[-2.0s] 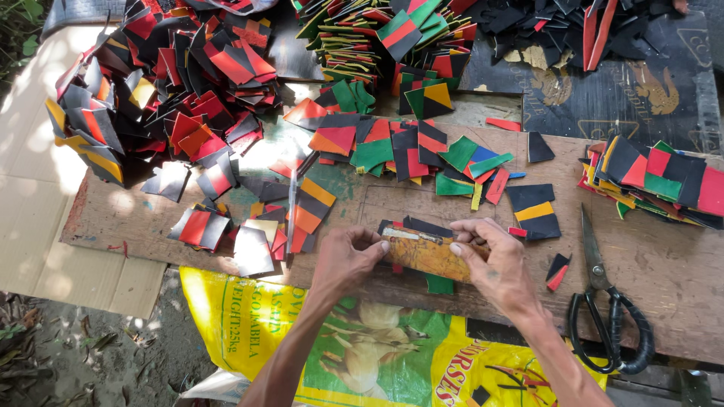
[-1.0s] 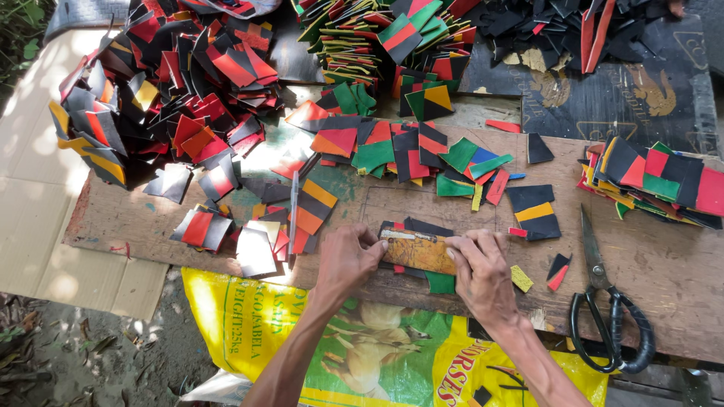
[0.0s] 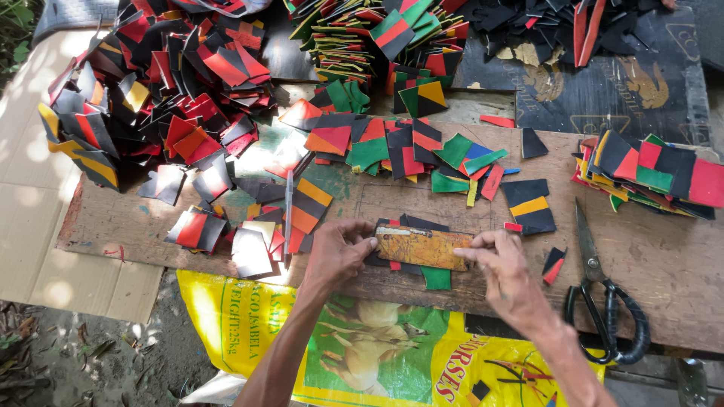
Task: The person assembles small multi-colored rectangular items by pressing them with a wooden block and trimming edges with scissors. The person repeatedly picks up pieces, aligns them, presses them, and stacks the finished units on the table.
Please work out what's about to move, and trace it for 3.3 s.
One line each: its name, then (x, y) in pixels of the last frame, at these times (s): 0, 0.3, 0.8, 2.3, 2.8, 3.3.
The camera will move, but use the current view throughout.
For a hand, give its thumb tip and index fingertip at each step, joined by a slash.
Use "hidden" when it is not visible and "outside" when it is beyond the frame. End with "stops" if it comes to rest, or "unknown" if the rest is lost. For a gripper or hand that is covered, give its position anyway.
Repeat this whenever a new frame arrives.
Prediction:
worn orange-brown rectangular block: (423, 248) (429, 247) (430, 251) (404, 244) stops
black piece with crimson stripe: (212, 181) (212, 181) (212, 181) (212, 181) (231, 181) (291, 189)
left hand: (375, 238)/(373, 227) (378, 239)/(377, 228) (378, 240)/(377, 229) (180, 187)/(179, 182) (226, 190)/(209, 171) (276, 213)/(268, 181)
right hand: (475, 261)/(456, 249) (492, 249)/(465, 246) (475, 268)/(465, 250) unknown

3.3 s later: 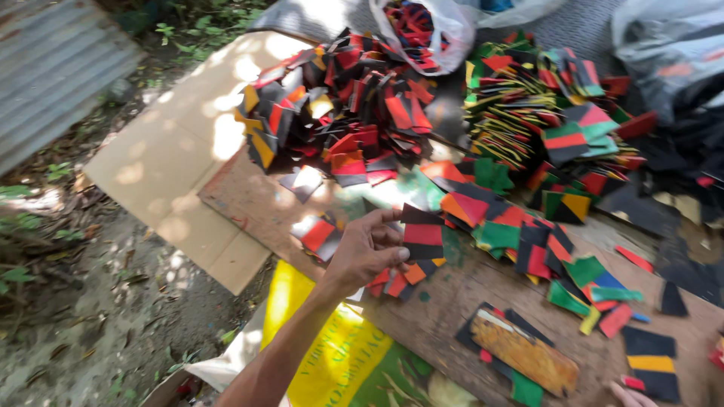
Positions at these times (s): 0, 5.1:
left hand: (406, 251)/(407, 218) (368, 112)/(381, 85)

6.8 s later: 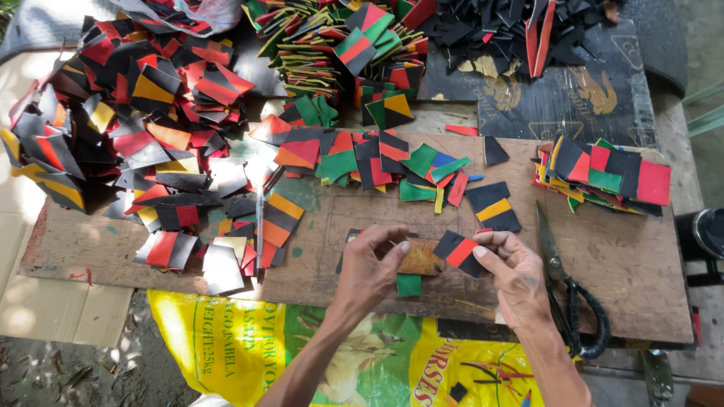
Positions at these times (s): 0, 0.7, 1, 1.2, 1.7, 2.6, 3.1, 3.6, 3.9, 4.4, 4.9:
worn orange-brown rectangular block: (416, 256) (408, 258) (381, 257) (381, 257) (367, 257) (385, 254) (385, 255) (383, 259) (391, 256) (403, 252) (399, 255)
black piece with orange-red stripe: (462, 253) (463, 250) (433, 253) (357, 215) (318, 244) (353, 252) (354, 253) (310, 224) (423, 250) (458, 263) (459, 264)
left hand: (407, 247)/(407, 231) (401, 260)/(404, 240) (410, 256)/(408, 237) (346, 226)/(346, 213) (304, 247)/(303, 236) (340, 254)/(342, 247) (336, 249)/(337, 241) (297, 232)/(295, 214) (401, 256)/(401, 237) (406, 266)/(413, 230) (404, 270)/(420, 236)
right hand: (478, 251)/(478, 235) (478, 275)/(482, 255) (454, 276)/(455, 258) (447, 267)/(448, 253) (396, 269)/(385, 248) (397, 271)/(387, 248) (398, 271)/(389, 248) (403, 269)/(393, 247) (445, 250)/(441, 227) (490, 258)/(485, 236) (458, 294)/(463, 236)

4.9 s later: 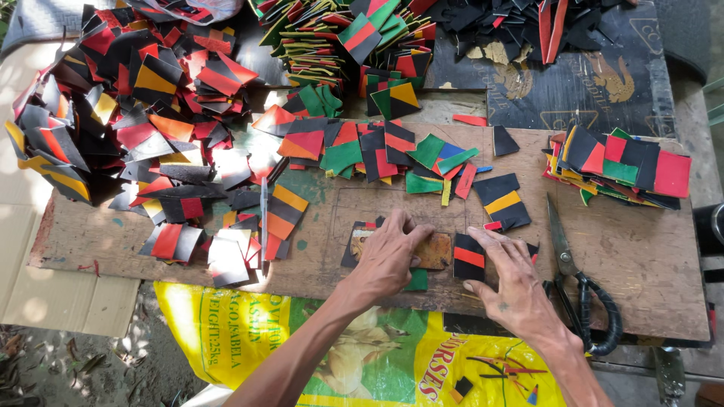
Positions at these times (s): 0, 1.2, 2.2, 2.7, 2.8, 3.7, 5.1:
black piece with orange-red stripe: (469, 257) (456, 261) (451, 256) (450, 255) (450, 255) hidden hidden
left hand: (413, 263)/(429, 228) (414, 261)/(423, 228) (414, 262)/(413, 224) (412, 258)/(413, 226) (410, 255)/(414, 227) (385, 248)/(396, 222) (352, 253)/(357, 230)
right hand: (468, 287)/(474, 228) (445, 286)/(454, 221) (446, 283)/(450, 221) (447, 279)/(453, 222) (459, 275)/(465, 223) (452, 266)/(446, 248) (464, 262)/(448, 249)

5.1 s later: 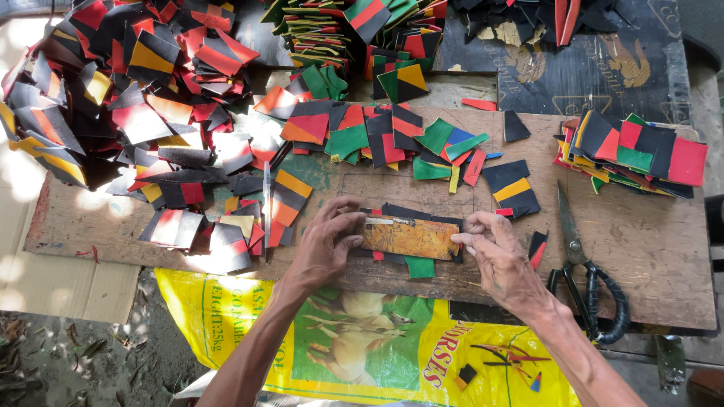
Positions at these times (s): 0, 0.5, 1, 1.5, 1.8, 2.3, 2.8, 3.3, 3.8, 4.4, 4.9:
left hand: (358, 241)/(364, 217) (356, 240)/(357, 205) (357, 240)/(363, 220) (370, 234)/(372, 199) (358, 261)/(359, 230) (359, 259)/(357, 229) (415, 288)/(424, 204) (417, 286)/(428, 208) (420, 286)/(426, 206) (353, 244)/(355, 228) (357, 246)/(357, 229)
right hand: (473, 251)/(457, 238) (460, 255)/(457, 240) (459, 256)/(444, 237) (444, 252)/(443, 236) (442, 246)/(428, 207) (438, 244)/(423, 212) (448, 262)/(444, 246) (450, 261)/(445, 243) (450, 259)/(440, 237) (456, 265)/(421, 238) (449, 255)/(423, 239)

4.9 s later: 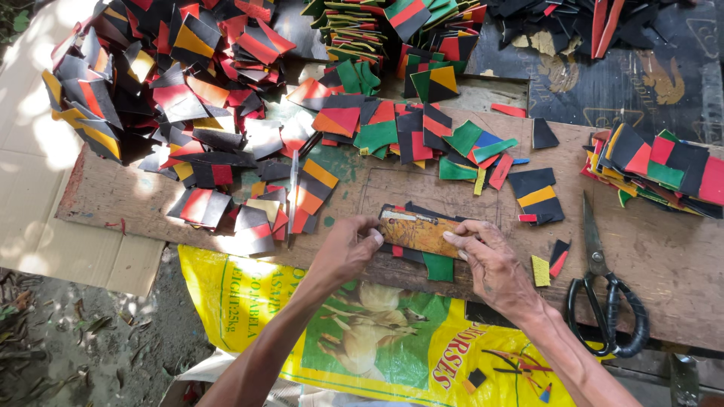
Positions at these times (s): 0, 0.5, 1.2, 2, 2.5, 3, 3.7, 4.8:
worn orange-brown rectangular block: (422, 234) (440, 234) (432, 240) (421, 231) (423, 229) (423, 230) (423, 231) (423, 240)
left hand: (379, 238)/(378, 223) (415, 221)/(416, 218) (449, 183)/(465, 170) (378, 249)/(370, 227) (379, 247)/(373, 230) (376, 237)/(372, 222) (366, 225)/(367, 216) (349, 233)/(348, 223)
right hand: (470, 254)/(447, 236) (468, 252)/(456, 235) (468, 252)/(455, 238) (448, 254)/(433, 226) (449, 254)/(428, 226) (447, 253)/(429, 227) (451, 256)/(430, 227) (452, 258)/(433, 237)

